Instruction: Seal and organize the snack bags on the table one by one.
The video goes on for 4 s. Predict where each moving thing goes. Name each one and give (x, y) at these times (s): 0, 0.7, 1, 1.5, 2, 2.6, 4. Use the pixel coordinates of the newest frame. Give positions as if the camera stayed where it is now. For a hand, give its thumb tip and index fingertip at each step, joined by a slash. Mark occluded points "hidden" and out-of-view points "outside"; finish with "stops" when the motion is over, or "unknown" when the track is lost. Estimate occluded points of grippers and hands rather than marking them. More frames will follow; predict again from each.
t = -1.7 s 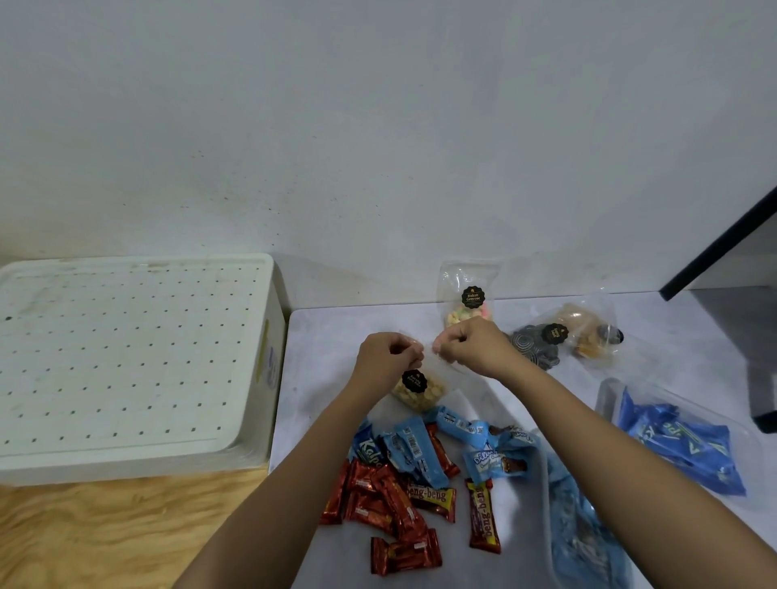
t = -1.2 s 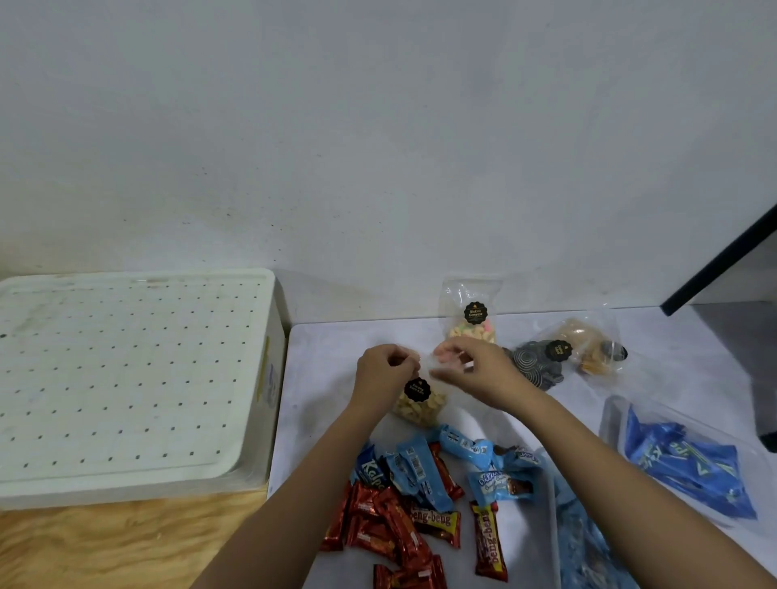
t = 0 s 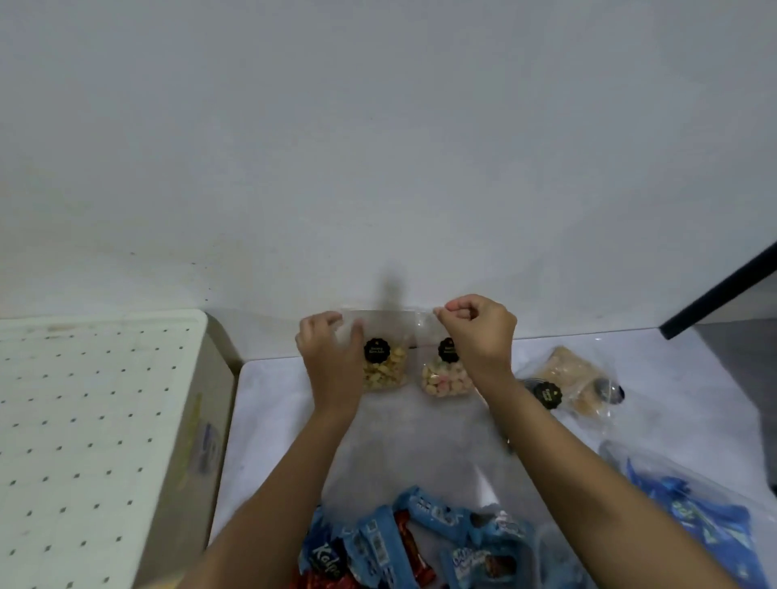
clear bag of dark striped snacks: (538, 398) (534, 408) (538, 414) (505, 424) (517, 423) (540, 419) (548, 422)
left hand: (356, 318)/(345, 318) (573, 365)/(558, 354) (561, 364)/(550, 351) (517, 400)/(507, 375) (499, 418)/(503, 414) (510, 390)/(512, 386) (550, 378)/(553, 381)
right hand: (436, 305)/(442, 309) (602, 392)/(607, 384) (590, 383)/(589, 375) (547, 393)/(531, 393) (572, 380)/(572, 378) (581, 376)/(587, 368) (558, 373)/(567, 383)

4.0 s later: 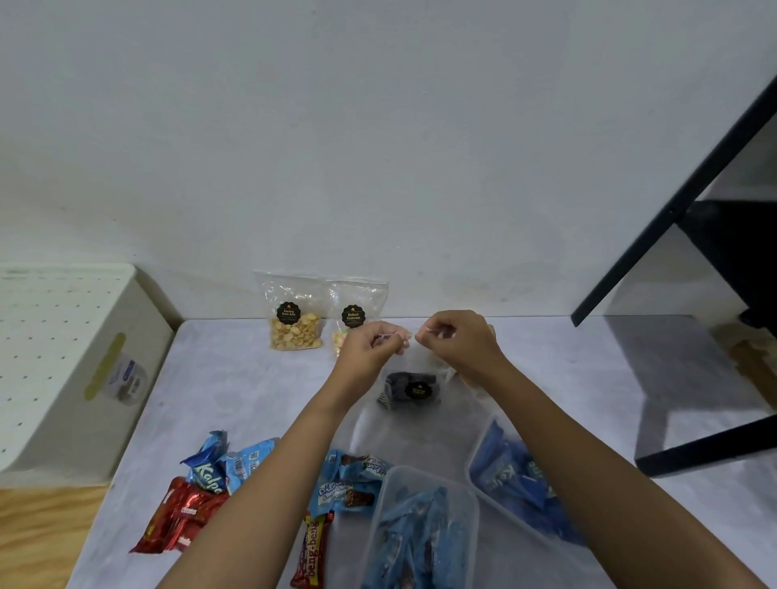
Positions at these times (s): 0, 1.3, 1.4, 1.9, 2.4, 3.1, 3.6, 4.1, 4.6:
clear bag of dark striped snacks: (412, 378) (399, 365) (398, 367) (404, 377) (408, 378) (409, 374) (411, 371) (351, 363) (290, 334)
left hand: (406, 335)/(410, 338) (372, 317)/(352, 320) (378, 322)/(367, 352) (389, 331)/(397, 336) (396, 338)/(401, 342) (393, 338)/(398, 344) (393, 330)/(397, 335) (306, 333)/(312, 326) (258, 282)/(255, 280)
right hand: (416, 332)/(421, 341) (431, 328)/(427, 329) (432, 336)/(427, 336) (410, 330)/(414, 349) (412, 338)/(410, 347) (417, 334)/(409, 342) (410, 357)/(411, 341) (367, 322)/(360, 323) (315, 276)/(323, 272)

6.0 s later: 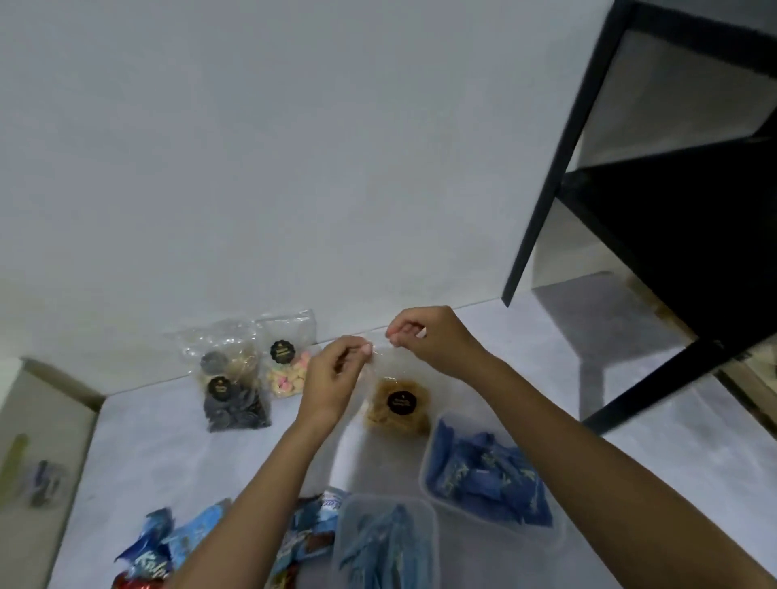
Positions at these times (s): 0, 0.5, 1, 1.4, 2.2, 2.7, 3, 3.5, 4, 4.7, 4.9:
clear bag of orange stick snacks: (399, 396) (353, 409) (354, 412) (352, 416) (351, 420) (351, 422) (351, 422) (351, 414) (356, 419) (355, 414) (359, 408)
left hand: (371, 348)/(377, 347) (299, 385)/(302, 372) (305, 386)/(309, 381) (302, 382)/(310, 387) (312, 386)/(318, 387) (311, 383)/(322, 382) (311, 385)/(322, 380) (309, 382)/(307, 372) (319, 379)/(319, 382) (316, 376)/(313, 367) (312, 362)/(295, 379)
right hand: (398, 335)/(391, 336) (381, 349)/(366, 348) (384, 356)/(381, 364) (371, 367)/(371, 372) (349, 378)/(351, 382) (332, 377)/(334, 380) (332, 376)/(331, 382) (369, 358)/(353, 366) (351, 372)/(350, 381) (379, 363)/(372, 371) (385, 359)/(380, 365)

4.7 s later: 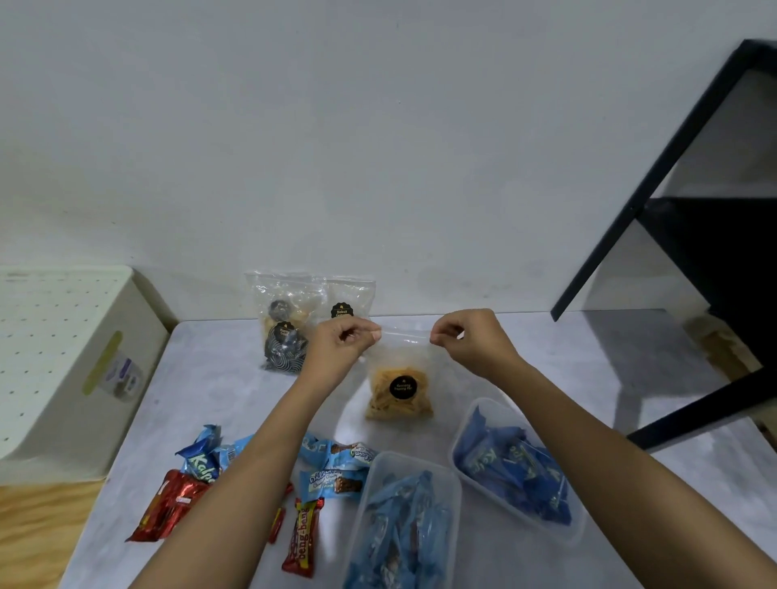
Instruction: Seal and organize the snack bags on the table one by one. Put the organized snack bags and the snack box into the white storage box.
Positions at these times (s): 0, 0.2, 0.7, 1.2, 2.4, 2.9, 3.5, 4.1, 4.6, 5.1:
clear bag of orange stick snacks: (401, 381) (406, 377) (402, 385) (399, 383) (401, 354) (416, 317) (406, 314) stops
white perforated box lid: (34, 355) (34, 355) (34, 355) (34, 355) (34, 355) (34, 355) (34, 355) (72, 335) (38, 339) outside
left hand: (379, 335)/(380, 326) (380, 321)/(362, 333) (402, 338)/(410, 341) (401, 341)/(407, 342) (378, 300)/(377, 296) (385, 265)/(388, 267) (155, 355)/(152, 315) outside outside outside
right hand: (437, 337)/(430, 342) (443, 335)/(438, 339) (418, 341)/(417, 343) (423, 337)/(417, 346) (438, 308)/(435, 304) (446, 265)/(451, 264) (258, 378)/(287, 347) outside/(23, 383) outside/(10, 375) outside

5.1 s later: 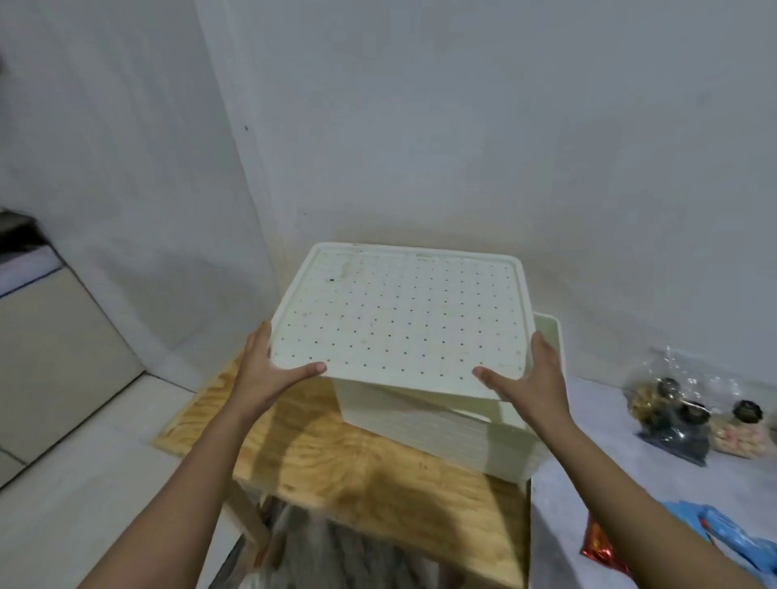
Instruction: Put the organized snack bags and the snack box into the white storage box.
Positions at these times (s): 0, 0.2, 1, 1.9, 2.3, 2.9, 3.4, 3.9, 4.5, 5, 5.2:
clear bag of dark striped snacks: (682, 423) (682, 423) (682, 423) (682, 423) (682, 423) (682, 423) (682, 423) (690, 422) (735, 415) (649, 305) (530, 301)
clear bag of orange stick snacks: outside outside outside outside outside outside outside outside outside outside (628, 322)
white perforated box lid: (407, 316) (320, 311) (252, 394) (277, 356) stops
left hand: (331, 366)/(284, 319) (236, 376)/(178, 336) (159, 436)/(137, 413) (234, 336)/(215, 310) (443, 310)/(418, 280) (710, 387)/(706, 353) (711, 395)/(681, 351) (683, 366)/(682, 358) (742, 376)/(741, 379) (646, 245)/(660, 246) (540, 254)/(549, 256)
right hand: (475, 370)/(535, 329) (386, 350)/(433, 303) (278, 412)/(323, 377) (294, 341)/(310, 317) (510, 331)/(523, 301) outside outside outside outside outside (673, 258)/(674, 262)

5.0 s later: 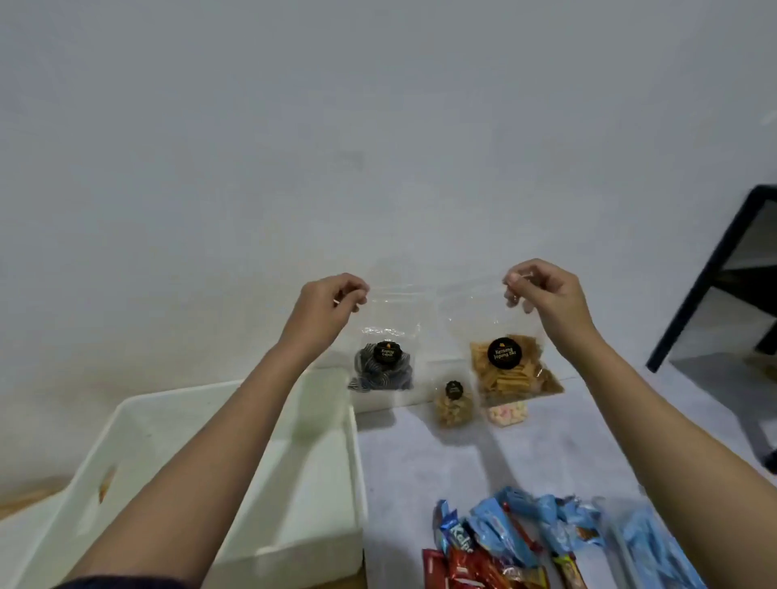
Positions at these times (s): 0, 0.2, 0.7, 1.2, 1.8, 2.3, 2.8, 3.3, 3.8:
clear bag of pale yellow snacks: (454, 398) (454, 398) (454, 398) (454, 398) (454, 398) (454, 398) (454, 396) (466, 395) (405, 367)
clear bag of dark striped snacks: (385, 351) (277, 388) (264, 465) (311, 418) (312, 413) (326, 414) stops
clear bag of orange stick snacks: (506, 352) (355, 389) (303, 468) (311, 440) (309, 440) (323, 440) stops
clear bag of pink and cream snacks: (507, 410) (507, 410) (507, 410) (507, 410) (507, 410) (507, 410) (505, 395) (517, 386) (484, 349)
left hand: (363, 294)/(373, 292) (270, 331)/(278, 332) (253, 423)/(262, 420) (286, 385)/(290, 386) (273, 374)/(280, 375) (410, 358)/(401, 351) (462, 384)/(436, 379) (457, 372)/(462, 379) (396, 324)/(401, 324)
right hand: (511, 278)/(509, 284) (373, 310)/(372, 317) (321, 415)/(318, 423) (337, 396)/(333, 400) (329, 382)/(326, 383) (479, 360)/(476, 357) (506, 380)/(519, 379) (523, 363)/(530, 368) (491, 295)/(486, 298)

